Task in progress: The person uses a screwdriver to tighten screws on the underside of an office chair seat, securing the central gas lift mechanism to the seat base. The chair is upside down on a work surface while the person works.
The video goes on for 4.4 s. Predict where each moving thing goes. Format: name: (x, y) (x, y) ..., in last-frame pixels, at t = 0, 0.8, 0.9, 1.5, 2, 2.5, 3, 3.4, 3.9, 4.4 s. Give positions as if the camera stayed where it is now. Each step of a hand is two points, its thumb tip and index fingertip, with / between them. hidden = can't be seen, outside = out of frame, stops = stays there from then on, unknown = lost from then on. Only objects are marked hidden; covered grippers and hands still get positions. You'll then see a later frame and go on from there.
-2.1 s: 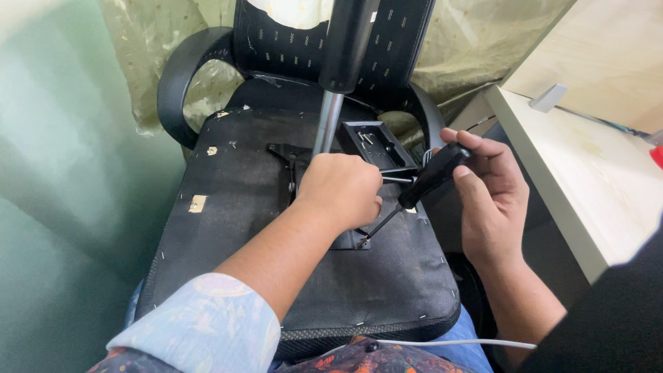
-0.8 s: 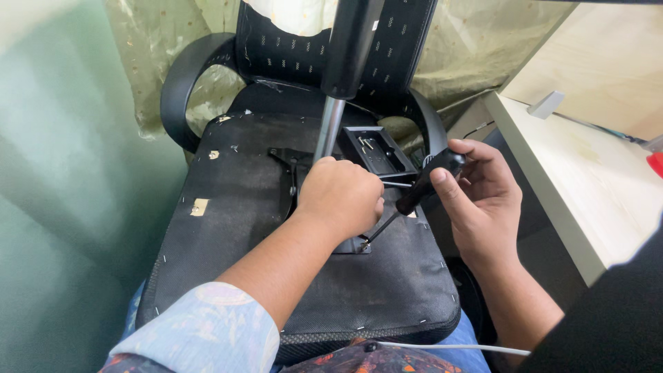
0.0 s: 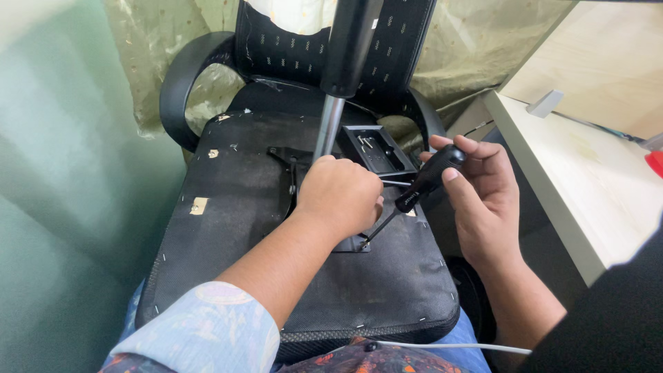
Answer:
right hand: (449, 176)/(458, 150) (435, 174)/(451, 146) (433, 176)/(453, 154) (437, 172)/(454, 150) (440, 172)/(451, 141) (448, 169)/(452, 141) (450, 176)/(457, 145) (434, 171)/(461, 145) stops

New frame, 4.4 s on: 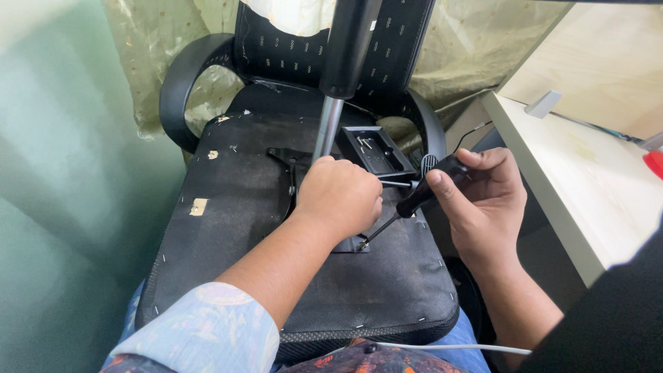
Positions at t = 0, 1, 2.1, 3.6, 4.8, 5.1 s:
right hand: (437, 175)/(463, 159) (443, 173)/(450, 150) (438, 172)/(449, 144) (440, 177)/(451, 160) (438, 177)/(446, 144) (442, 180)/(456, 146)

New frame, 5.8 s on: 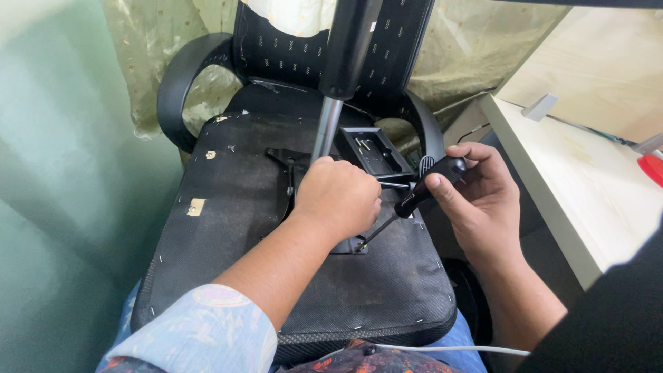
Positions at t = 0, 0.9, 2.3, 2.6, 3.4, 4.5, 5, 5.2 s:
right hand: (430, 177)/(448, 148) (450, 182)/(447, 149) (445, 178)/(449, 146) (435, 180)/(443, 152) (445, 177)/(445, 141) stops

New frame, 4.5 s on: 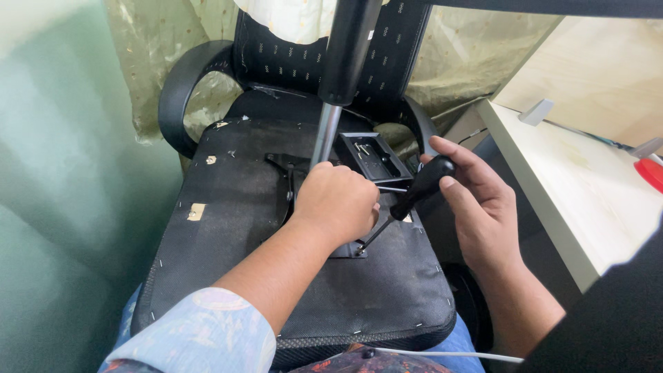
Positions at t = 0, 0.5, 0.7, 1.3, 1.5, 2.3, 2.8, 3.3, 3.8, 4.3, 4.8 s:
right hand: (443, 185)/(438, 148) (442, 179)/(443, 150) (444, 180)/(444, 152) (441, 183)/(442, 155) (430, 184)/(445, 166) (445, 180)/(442, 149) (435, 180)/(442, 159) (437, 181)/(443, 155) stops

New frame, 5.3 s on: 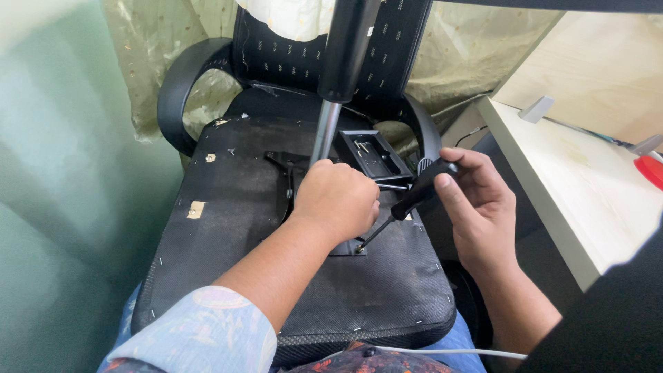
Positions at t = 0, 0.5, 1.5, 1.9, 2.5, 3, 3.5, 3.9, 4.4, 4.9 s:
right hand: (439, 179)/(443, 154) (434, 178)/(446, 158) (428, 184)/(453, 169) (433, 190)/(446, 166) (430, 191)/(447, 164) stops

